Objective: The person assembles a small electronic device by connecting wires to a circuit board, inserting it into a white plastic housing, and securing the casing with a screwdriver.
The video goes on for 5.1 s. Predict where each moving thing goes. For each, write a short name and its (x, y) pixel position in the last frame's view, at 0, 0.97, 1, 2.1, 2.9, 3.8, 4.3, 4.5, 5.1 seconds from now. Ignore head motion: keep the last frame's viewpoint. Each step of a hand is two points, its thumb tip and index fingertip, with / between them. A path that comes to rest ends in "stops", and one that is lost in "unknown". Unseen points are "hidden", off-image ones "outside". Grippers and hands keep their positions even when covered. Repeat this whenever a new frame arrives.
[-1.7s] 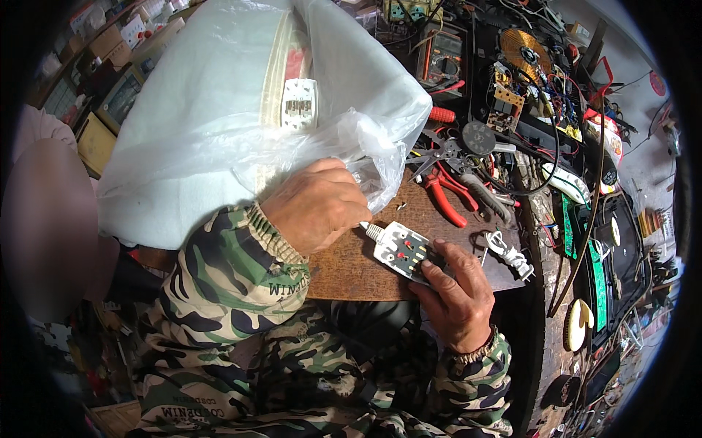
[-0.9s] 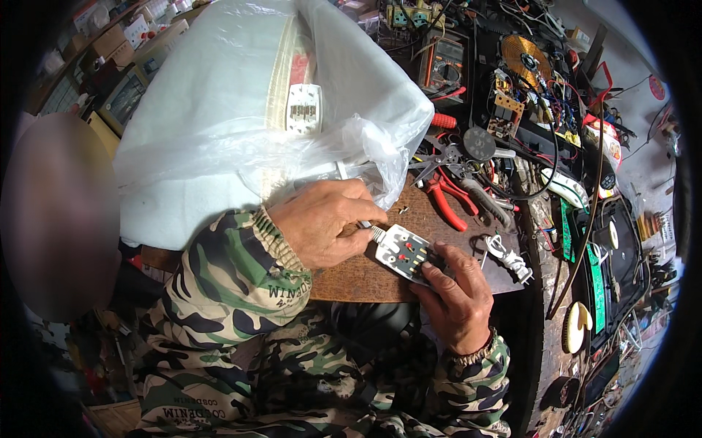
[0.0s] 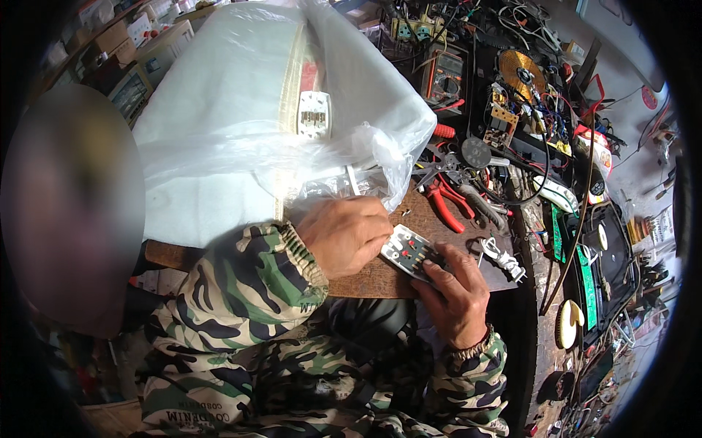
white plastic controller cover: (314, 115) (314, 115) (314, 115) (475, 150) (459, 223) (421, 249) stops
left hand: (383, 240)/(383, 233) (392, 267)/(394, 247) (395, 267)/(396, 250) (382, 260)/(376, 235) (392, 261)/(393, 230) (383, 251)/(390, 225) (386, 253)/(405, 219) (385, 255)/(404, 223) (386, 253)/(400, 210)
right hand: (417, 284)/(429, 263) (394, 229)/(399, 194) (379, 205)/(383, 174) (484, 161)/(465, 125) (462, 247)/(476, 209) (426, 270)/(435, 235) (427, 274)/(431, 239) (427, 274)/(431, 239) (427, 276)/(424, 235)

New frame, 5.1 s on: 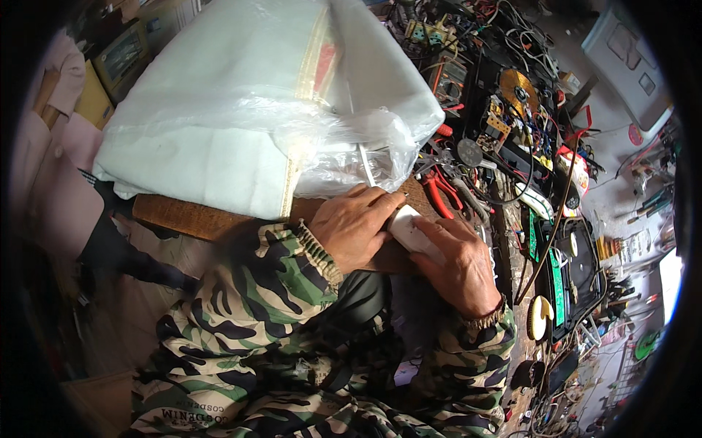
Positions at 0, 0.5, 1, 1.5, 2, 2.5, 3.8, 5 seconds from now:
white controller housing with circuit board: hidden hidden hidden (412, 243) (416, 250) (412, 249) (369, 204) (375, 212)
white plastic controller cover: (416, 234) (425, 236) (427, 240) (413, 237) (417, 243) (414, 243) (371, 196) (377, 206)
left hand: (381, 233)/(400, 195) (390, 226)/(404, 184) (392, 232)/(409, 198) (400, 244)/(411, 217) (397, 247)/(413, 219) (394, 253)/(412, 219) (354, 202)/(354, 177) (359, 212)/(373, 180)
right hand: (419, 258)/(421, 220) (428, 261)/(427, 224) (428, 261)/(426, 225) (416, 264)/(425, 230) (425, 277)/(443, 255) (426, 268)/(444, 242) (394, 203)/(394, 185) (397, 224)/(405, 191)

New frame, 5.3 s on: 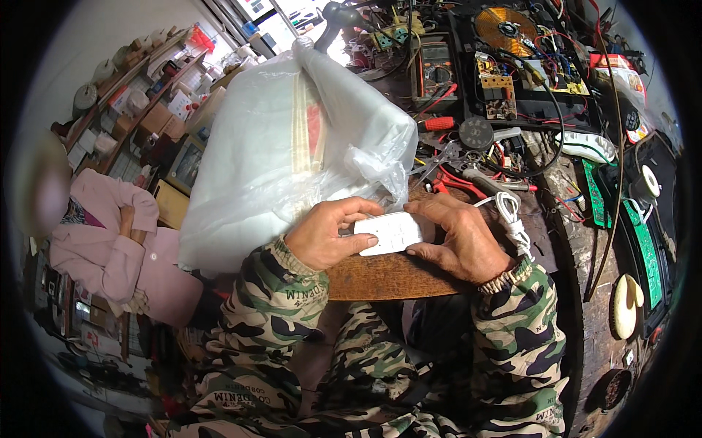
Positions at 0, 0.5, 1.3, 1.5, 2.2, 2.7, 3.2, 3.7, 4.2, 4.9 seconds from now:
white controller housing with circuit board: (393, 239) (395, 233) (384, 227) (382, 228) (383, 226) (385, 226) (406, 224) (394, 203) (403, 209) (384, 219)
white plastic controller cover: (393, 232) (395, 226) (384, 221) (382, 222) (383, 220) (384, 221) (407, 220) (396, 210) (408, 217) hidden
bundled white power cord with plug: (512, 222) (512, 222) (512, 222) (512, 222) (512, 222) (512, 222) hidden hidden hidden (483, 228)
left hand: (373, 241)/(380, 214) (375, 238)/(384, 210) (362, 213)/(364, 197) (358, 214)/(362, 198) (358, 215)/(362, 197) (360, 214)/(366, 197) (382, 218)/(393, 203) (386, 224)/(384, 193) (400, 231)/(405, 204) (391, 220)/(394, 219)
right hand: (415, 247)/(412, 207) (415, 221)/(420, 194) (399, 227)/(399, 217) (396, 228)/(395, 218) (396, 227)/(395, 217) (396, 223)/(396, 217) (409, 198)/(409, 208) (413, 220)/(412, 193) (413, 220)/(414, 204) (482, 181)/(484, 179)

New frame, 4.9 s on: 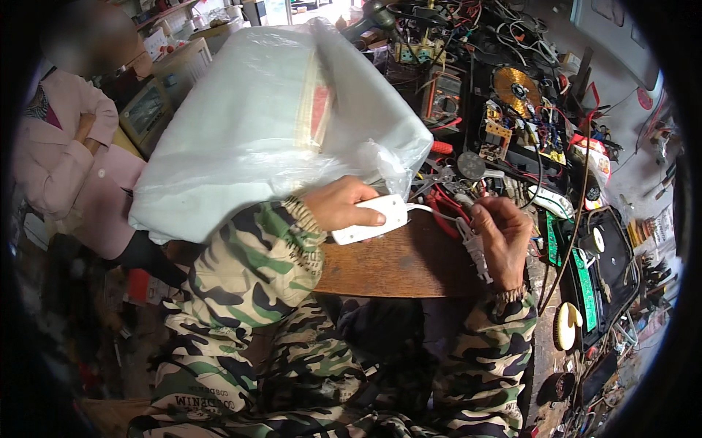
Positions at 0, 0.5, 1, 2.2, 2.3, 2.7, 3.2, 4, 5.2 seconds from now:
white controller housing with circuit board: (372, 219) (347, 240) (351, 239) (361, 238) (360, 241) (362, 247) (364, 255) (371, 263) (358, 222)
bundled white power cord with plug: (474, 245) hidden hidden hidden hidden hidden hidden hidden (460, 248)
left hand: (382, 222)/(378, 221) (360, 250)/(352, 244) (364, 246)/(358, 241) (371, 241)/(367, 225) (371, 244)/(368, 224) (381, 259)/(386, 244) (369, 265)/(373, 248) (376, 267)/(378, 252) (370, 218)/(371, 219)
right hand: (472, 207)/(472, 206) (424, 221)/(420, 211) (419, 217)/(416, 212) (404, 205)/(422, 184) (398, 161)/(440, 108) (256, 137)/(284, 109) (363, 74)/(356, 94) (349, 103)/(353, 109) (412, 234)/(416, 232)

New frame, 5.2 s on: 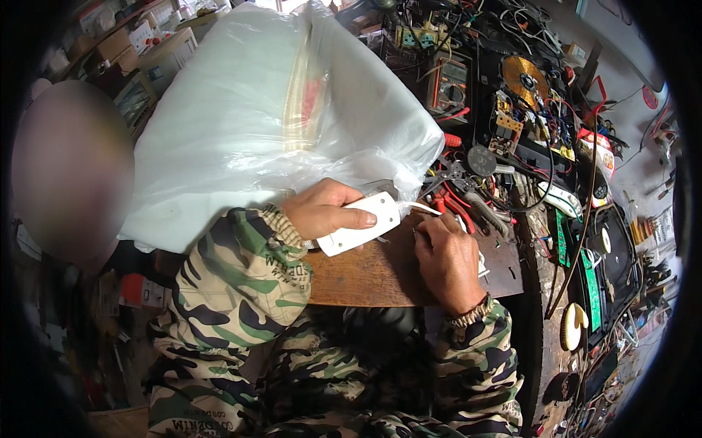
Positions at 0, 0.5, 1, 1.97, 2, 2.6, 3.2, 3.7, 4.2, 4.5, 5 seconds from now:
white controller housing with circuit board: (360, 223) (360, 219) (362, 217) (369, 220) (367, 220) (366, 221) (368, 220) (355, 218) (339, 202) (349, 204) (351, 221)
left hand: (374, 220)/(374, 219) (376, 212)/(375, 213) (378, 215)/(378, 213) (379, 218)/(379, 216) (378, 218)/(378, 215) (379, 216)/(379, 216) (375, 217)/(376, 214) (366, 213)/(369, 216) (351, 188)/(359, 192) (356, 189)/(363, 193) (363, 211)/(366, 211)
right hand: (418, 234)/(422, 232) (414, 233)/(415, 223) (352, 250)/(352, 241) (355, 244)/(366, 245) (353, 244)/(364, 245) (351, 245)/(362, 247) (350, 246)/(362, 247) (343, 244)/(356, 242) (435, 270)/(449, 269) (470, 245)/(487, 232) (473, 274)/(478, 257)

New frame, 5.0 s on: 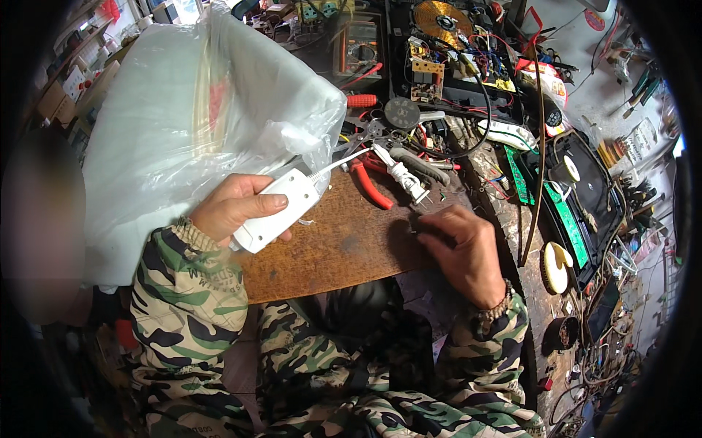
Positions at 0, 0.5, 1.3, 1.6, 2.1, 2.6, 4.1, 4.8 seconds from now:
white controller housing with circuit board: (275, 210) (287, 206) (309, 177) (310, 179) (290, 193) (282, 204) (289, 209) (289, 208)
red-handled screwdriver: (361, 101) (361, 101) (361, 101) (361, 101) (361, 101) (361, 101) (364, 117) (326, 137)
left hand: (280, 198)/(292, 196) (296, 192)/(309, 187) (309, 186)/(314, 176) (308, 184)/(313, 175) (293, 191)/(305, 180) (297, 193)/(306, 187) (298, 202)/(308, 187) (301, 196)/(311, 189)
right hand: (423, 237)/(425, 217) (359, 239)/(360, 230) (269, 219)/(282, 214) (271, 218)/(274, 210) (280, 255)/(267, 229) (348, 154)/(345, 144) (368, 98)/(367, 71) (317, 163)/(304, 64)

